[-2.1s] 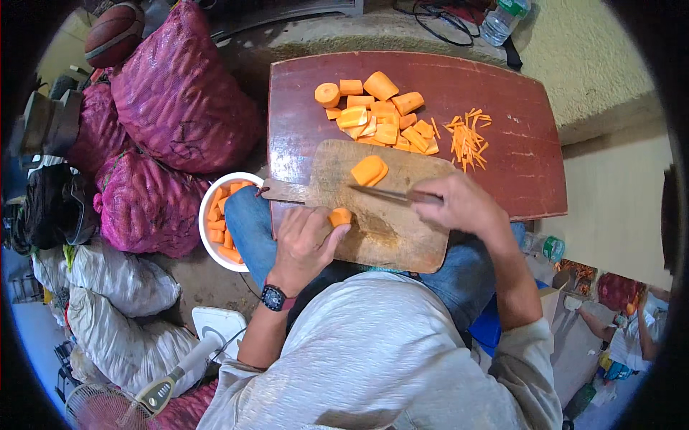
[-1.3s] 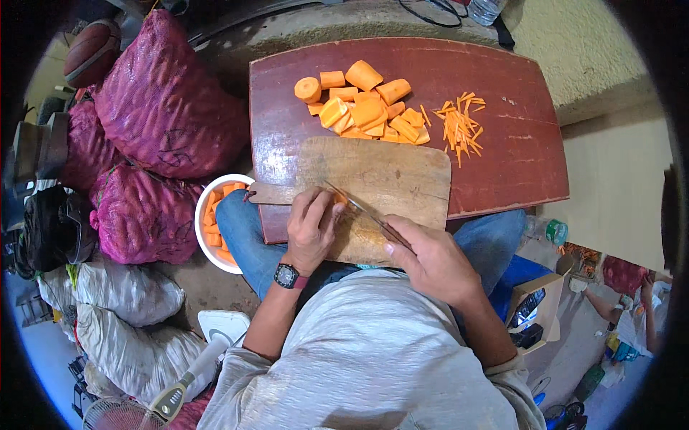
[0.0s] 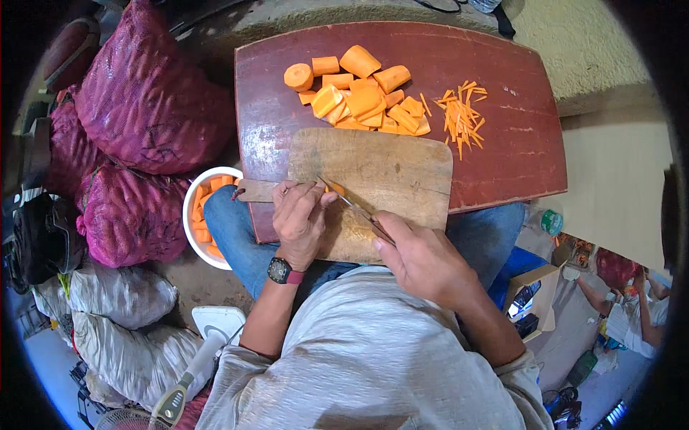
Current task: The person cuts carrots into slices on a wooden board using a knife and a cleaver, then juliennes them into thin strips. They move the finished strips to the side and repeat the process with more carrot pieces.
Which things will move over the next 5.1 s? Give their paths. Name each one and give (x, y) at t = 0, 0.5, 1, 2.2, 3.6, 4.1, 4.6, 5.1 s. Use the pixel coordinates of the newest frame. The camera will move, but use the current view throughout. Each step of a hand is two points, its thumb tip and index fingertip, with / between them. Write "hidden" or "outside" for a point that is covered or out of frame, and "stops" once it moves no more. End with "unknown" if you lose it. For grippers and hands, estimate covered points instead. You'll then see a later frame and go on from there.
patterned cleaver with wooden handle: (357, 210) (353, 171) (389, 224) (450, 157) (401, 179) (399, 189) stops
small carrot chunk: (333, 189) (331, 179) (332, 109) (349, 118) stops
left hand: (335, 195)/(324, 190) (339, 195)/(328, 178) (334, 128)/(333, 108) (308, 141)/(294, 118) (336, 214)/(350, 197) (326, 208)/(338, 193) (328, 206)/(340, 193) (334, 214)/(346, 198)
right hand: (379, 245)/(381, 221) (379, 210)/(379, 197) (410, 248)/(407, 233) (470, 171)/(451, 166) (402, 220)/(406, 199) (549, 262)/(552, 259) (525, 281)/(527, 283) (525, 280)/(539, 282)

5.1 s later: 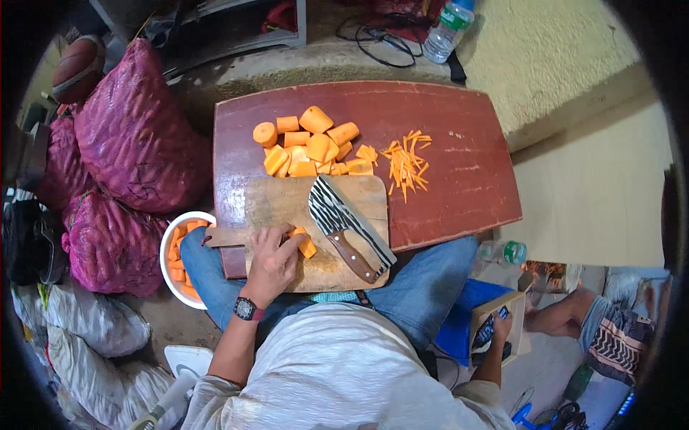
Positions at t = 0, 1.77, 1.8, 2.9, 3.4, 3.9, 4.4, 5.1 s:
patterned cleaver with wooden handle: (347, 229) (347, 229) (347, 229) (343, 225) (344, 229) (341, 231) (335, 222) (332, 252)
narrow carrot slab: (304, 243) (307, 241) (306, 241) (307, 241) (320, 241) stops
left hand: (292, 252)/(302, 238) (298, 253)/(306, 236) (298, 253)/(306, 236) (297, 250)/(304, 233) (311, 254)/(317, 241) (310, 254)/(318, 238) (306, 253)/(316, 237) (316, 261)/(321, 241)
right hand: (494, 310)/(509, 310) (494, 311)/(500, 310) (493, 311)/(499, 310) (370, 275)/(373, 244) (363, 278)/(354, 244) (357, 277)/(351, 251) (349, 271)/(347, 245) (351, 288)/(349, 260)

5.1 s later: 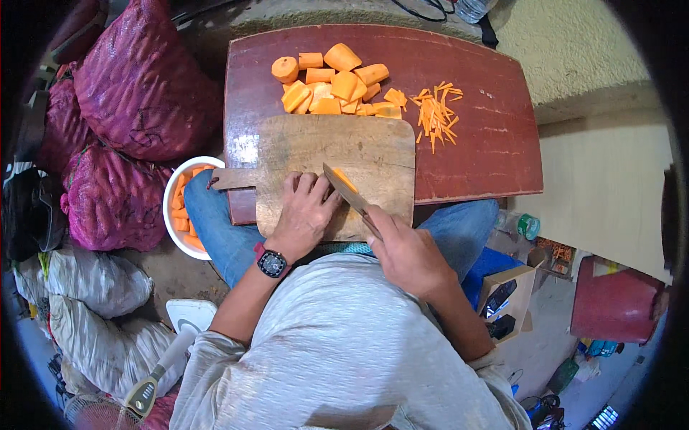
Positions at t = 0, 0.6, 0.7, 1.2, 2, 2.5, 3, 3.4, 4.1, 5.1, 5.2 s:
patterned cleaver with wooden handle: (353, 199) (350, 192) (349, 195) (352, 196) (344, 187) (342, 190) (339, 187) (344, 195) (343, 197) (350, 190) (354, 189)
right hand: (370, 240)/(371, 209) (364, 230)/(365, 205) (367, 237)/(368, 210) (367, 236)/(367, 209) (362, 223)/(360, 199) (358, 222)/(358, 201) (358, 224)/(357, 201) (362, 230)/(359, 207) (359, 232)/(360, 208) (367, 224)/(368, 205) (371, 226)/(371, 206)

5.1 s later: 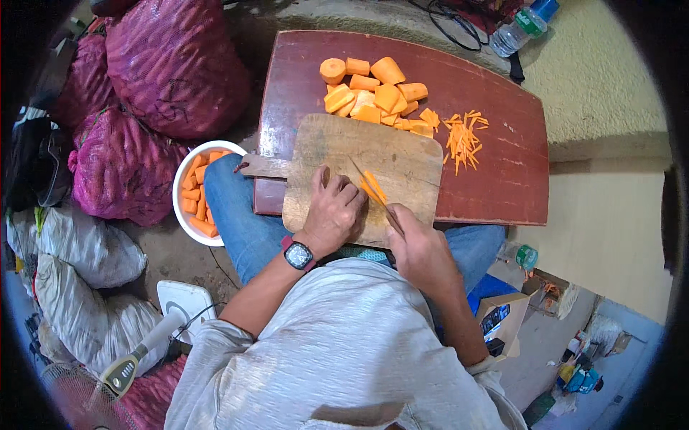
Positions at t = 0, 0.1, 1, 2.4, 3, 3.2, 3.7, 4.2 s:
patterned cleaver with wooden handle: (378, 197) (382, 197) (467, 162) (423, 204) (419, 202) (403, 207) (385, 214) (374, 205)
narrow carrot slab: (372, 188) (374, 191) (467, 136) hidden hidden hidden hidden hidden
wide carrot slice: hidden hidden (391, 96) (392, 95) (391, 178) (376, 191) (368, 194) (369, 192)
left hand: (359, 207)/(361, 195) (357, 204)/(358, 195) (399, 186)/(396, 179) (377, 108)/(380, 83) (365, 188)/(378, 173) (350, 206)/(361, 195) (354, 220)/(366, 200) (354, 219)/(361, 201)
right hand: (392, 231)/(395, 213) (396, 234)/(398, 214) (479, 195)/(486, 190) (427, 237)/(435, 224) (425, 230)/(430, 210) (413, 234)/(414, 213) (396, 249)/(399, 228) (384, 247)/(389, 227)

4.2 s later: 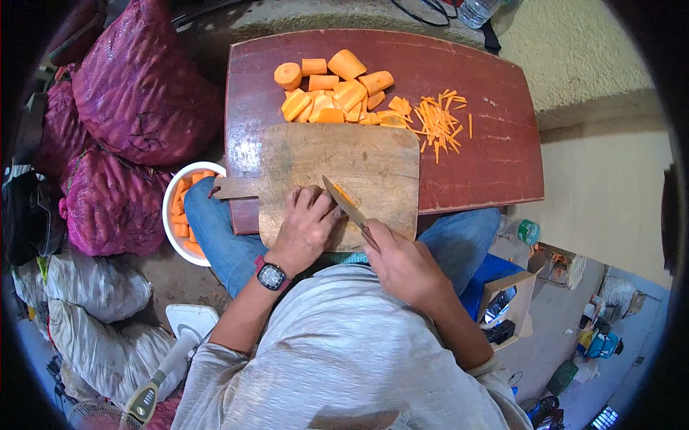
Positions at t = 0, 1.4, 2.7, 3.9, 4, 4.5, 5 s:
patterned cleaver with wooden handle: (351, 210) (341, 206) (340, 207) (343, 214) (346, 221) (341, 220) (337, 214)

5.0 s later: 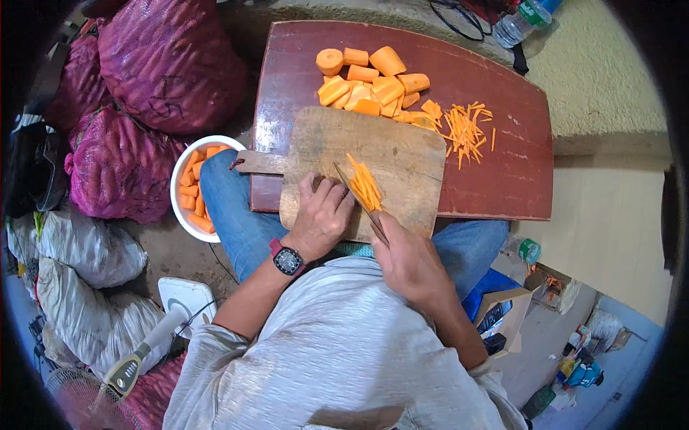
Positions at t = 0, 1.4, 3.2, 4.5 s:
patterned cleaver with wooden handle: (361, 202) (364, 204) (363, 198) (476, 148)
wide carrot slice: (364, 186) (365, 183) (367, 179) (462, 129)
left hand: (345, 212)/(350, 195) (349, 206)/(349, 191) (349, 206)/(352, 189) (343, 226)/(340, 192)
right hand: (374, 241)/(379, 227) (374, 237)/(380, 219) (375, 235)/(380, 222) (481, 173)/(483, 160)

